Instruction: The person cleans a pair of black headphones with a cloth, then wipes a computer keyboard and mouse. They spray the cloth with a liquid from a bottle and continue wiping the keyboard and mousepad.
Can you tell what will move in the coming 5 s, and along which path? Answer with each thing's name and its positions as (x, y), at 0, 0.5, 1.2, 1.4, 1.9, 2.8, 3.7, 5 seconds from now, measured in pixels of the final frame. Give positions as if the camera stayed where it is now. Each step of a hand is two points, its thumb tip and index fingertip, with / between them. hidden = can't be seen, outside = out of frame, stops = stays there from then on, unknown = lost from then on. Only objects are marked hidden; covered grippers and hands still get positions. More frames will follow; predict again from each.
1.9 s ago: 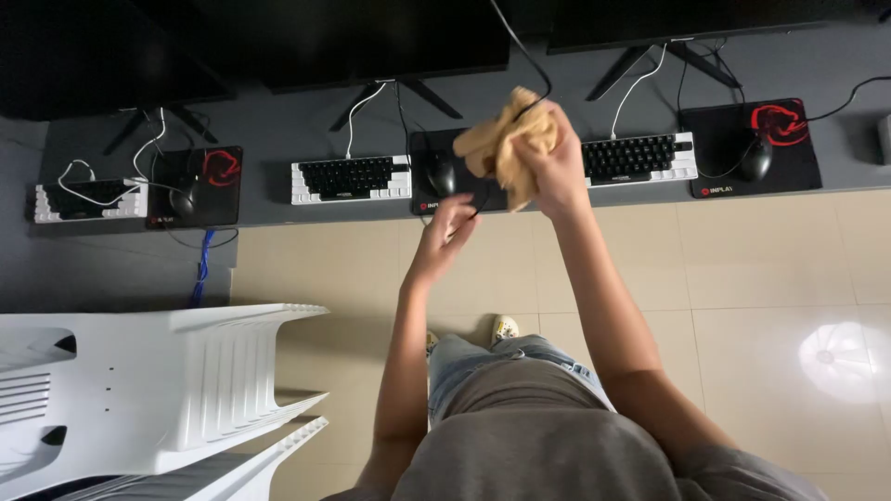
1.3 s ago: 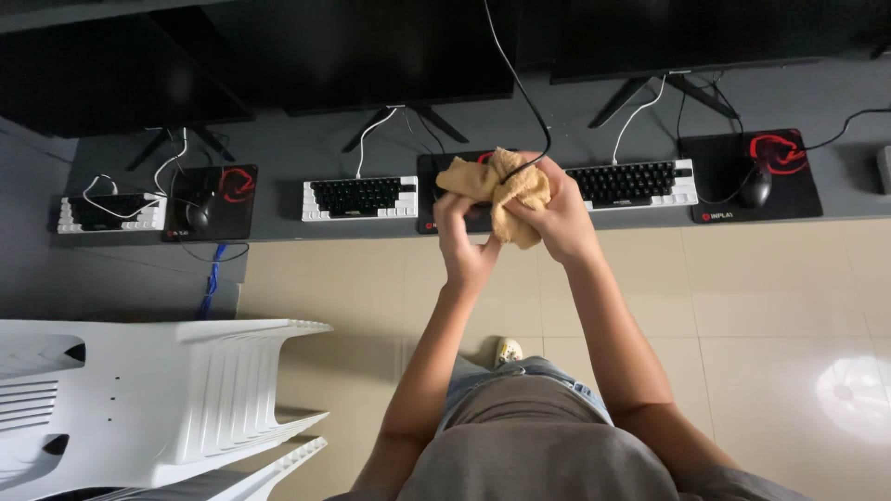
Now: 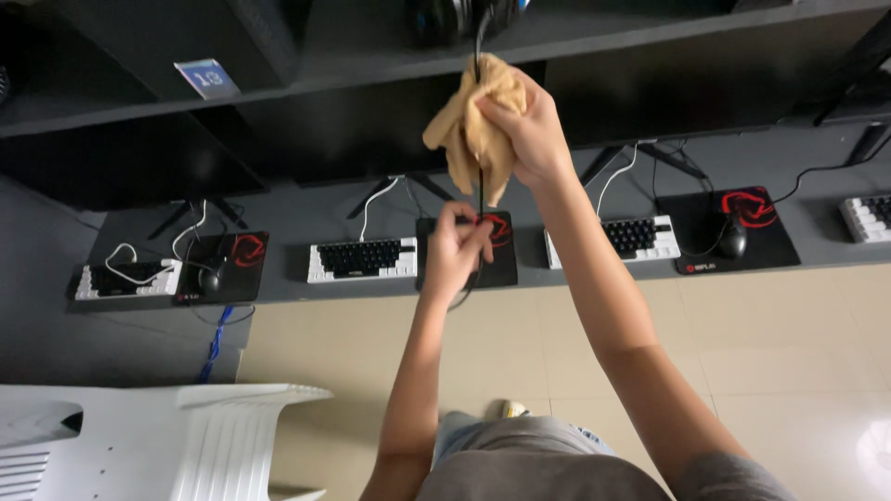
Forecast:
tan cleaning cloth: (476, 122) (494, 122) (506, 219) (538, 172) (476, 245) (455, 248) (452, 298) (420, 276)
black headphones: (466, 14) (466, 14) (421, 165) (431, 204) (423, 211) (446, 316) (416, 285) (447, 235)
left hand: (488, 225)/(474, 219) (457, 198)/(450, 194) (440, 174)/(431, 143) (433, 202)/(439, 174) (418, 225)/(442, 212) (458, 310)/(458, 299) (409, 312)/(422, 291) (409, 258)/(402, 233)
right hand: (480, 102)/(481, 75) (515, 61)/(500, 57) (514, 190)/(499, 187) (571, 171)/(553, 152) (474, 309)/(452, 278) (443, 251)/(439, 224) (414, 291)/(446, 254) (416, 276)/(423, 251)

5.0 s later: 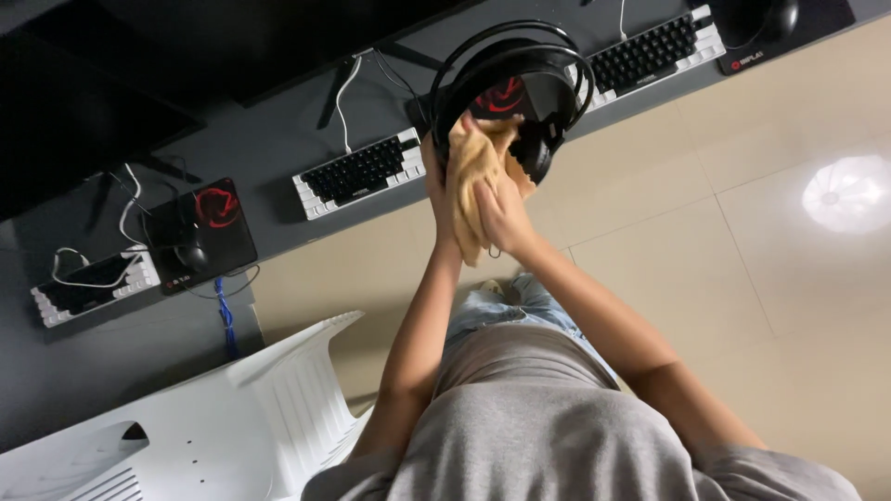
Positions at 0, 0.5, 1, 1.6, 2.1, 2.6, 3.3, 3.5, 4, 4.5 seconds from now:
tan cleaning cloth: (480, 174) (517, 188) (507, 177) (545, 142) (558, 152) (539, 149) (502, 175) (489, 183) (480, 167) (547, 151)
black headphones: (508, 109) (543, 144) (532, 124) (515, 107) (503, 135) (463, 134) (529, 132) (518, 125) (506, 91) (494, 125)
left hand: (464, 154)/(439, 125) (486, 166)/(467, 137) (471, 145)/(461, 124) (473, 142)/(475, 125) (463, 167)/(489, 157) (426, 169)/(442, 156) (469, 164)/(459, 144) (451, 146)/(452, 133) (435, 138)/(478, 120) (461, 158)/(449, 142)
right hand: (478, 175)/(473, 139) (476, 147)/(481, 108) (494, 197)/(493, 174) (521, 152)/(528, 135) (588, 128)/(544, 132) (569, 178)/(550, 144) (479, 171)/(474, 141) (483, 205)/(482, 166) (466, 187)/(479, 142) (576, 132)/(558, 116)

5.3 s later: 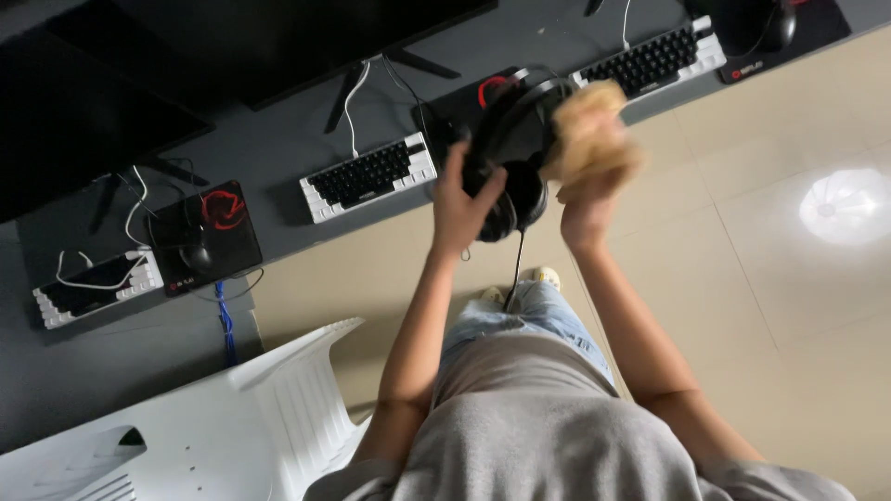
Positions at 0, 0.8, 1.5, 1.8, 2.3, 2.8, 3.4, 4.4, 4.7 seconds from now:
tan cleaning cloth: (590, 136) (524, 144) (531, 169) (548, 160) (593, 165) (603, 151) (623, 148) (606, 181) (614, 196)
black headphones: (512, 156) (509, 175) (520, 189) (527, 184) (550, 149) (556, 85) (521, 75) (545, 135) (555, 135)
left hand: (499, 173)/(480, 146) (514, 199)/(497, 165) (526, 218)/(508, 178) (542, 207)/(517, 178) (538, 154)/(513, 127) (535, 91)/(504, 78) (494, 86)/(467, 85) (559, 183)/(487, 162) (582, 226)/(469, 165)
right hand: (605, 165)/(593, 130) (508, 184)/(503, 142) (516, 210)/(507, 165) (549, 186)/(536, 160) (616, 152)/(600, 139) (619, 117)/(595, 128) (615, 114)/(599, 133) (600, 157)/(581, 157) (621, 183)/(597, 176)

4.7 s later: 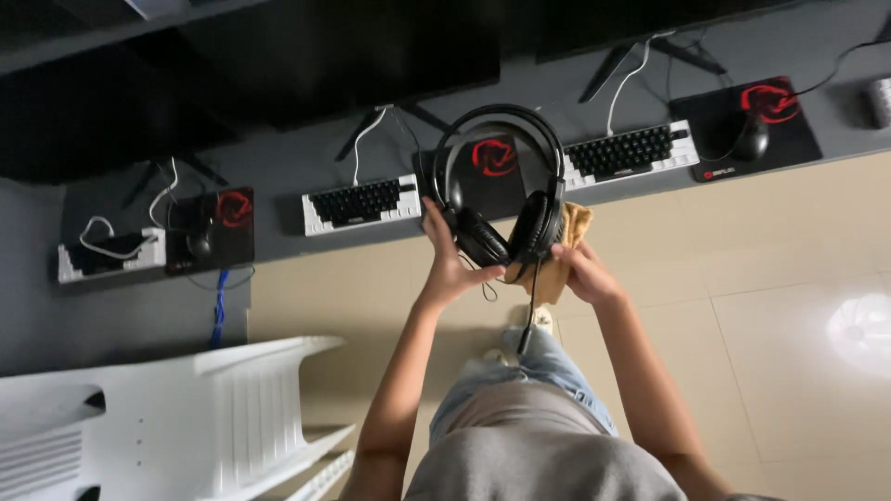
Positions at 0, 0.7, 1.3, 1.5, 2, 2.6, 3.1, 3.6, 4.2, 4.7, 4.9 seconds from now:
tan cleaning cloth: (555, 253) (576, 128) outside outside outside (512, 207) (475, 229) (472, 239) (446, 232) (451, 214) (478, 210)
black headphones: (498, 188) outside outside outside outside hidden hidden hidden hidden hidden hidden
left hand: (505, 268)/(419, 198) (478, 155)/outside outside outside outside (449, 187)/(441, 176) (455, 212)/(442, 182) (460, 216)/(455, 184) (439, 233)/(444, 215) (444, 216)/(433, 210) (475, 220)/(465, 205)
right hand: (560, 242)/(546, 233) (585, 57)/(569, 28) outside outside outside (486, 203)/(489, 204) (452, 217)/(451, 184) (456, 220)/(459, 194) (433, 217)/(451, 208) (458, 197)/(464, 208) (507, 197)/(511, 209)

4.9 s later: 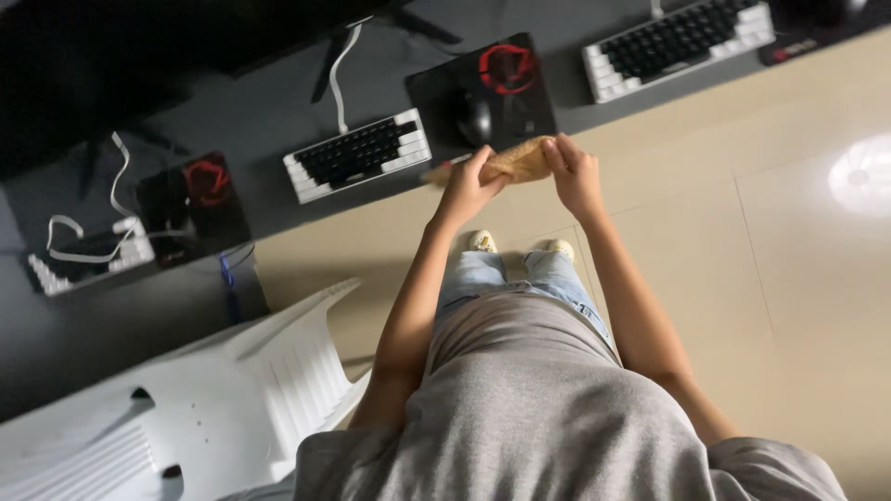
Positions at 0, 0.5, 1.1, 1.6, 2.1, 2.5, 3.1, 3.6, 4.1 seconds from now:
tan cleaning cloth: (512, 163) (677, 195) (740, 153) (734, 97) (728, 34) (707, 24) (696, 28) (686, 40) (676, 41)
left hand: (510, 177)/(495, 159) (636, 190)/(636, 176) (689, 125)/(701, 106) (676, 66)/(676, 37) (643, 32)/(635, 30) (619, 90)/(620, 65) (594, 115)/(568, 93) (586, 96)/(569, 92) (577, 100)/(567, 93)
right hand: (547, 143)/(552, 156) (701, 216)/(708, 197) (802, 193)/(800, 180) (804, 105)/(814, 61) outside (786, 25)/(782, 18) (610, 78)/(586, 53) (623, 107)/(600, 82) (594, 53)/(582, 23)

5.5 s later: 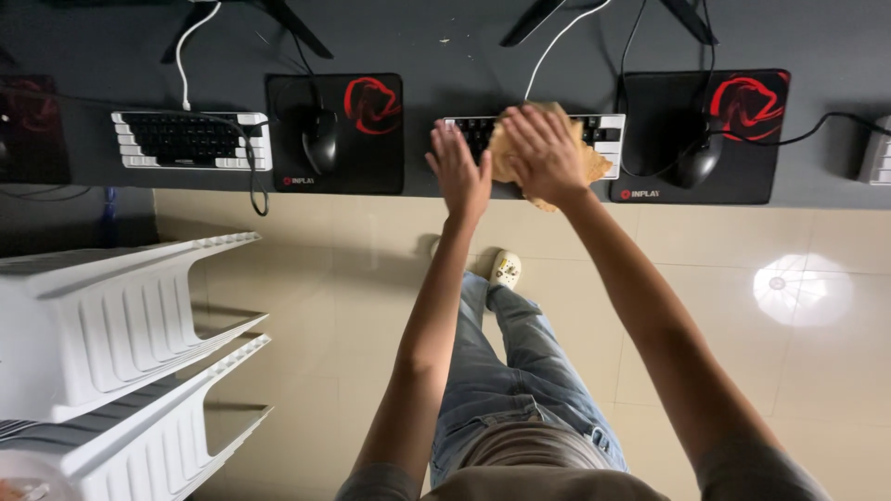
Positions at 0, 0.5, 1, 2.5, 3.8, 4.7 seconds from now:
tan cleaning cloth: (546, 156) (555, 146) (568, 157) (581, 155) (621, 143) (588, 42)
left hand: (486, 149)/(449, 123) (493, 147)/(464, 117) (493, 150)/(461, 117) (527, 164)/(516, 126) (653, 138)/(661, 133) (546, 114)/(538, 116)
right hand: (508, 156)/(505, 116) (489, 141)/(488, 96) (546, 159)/(551, 120) (591, 111)/(630, 80) (625, 139)/(605, 120) outside

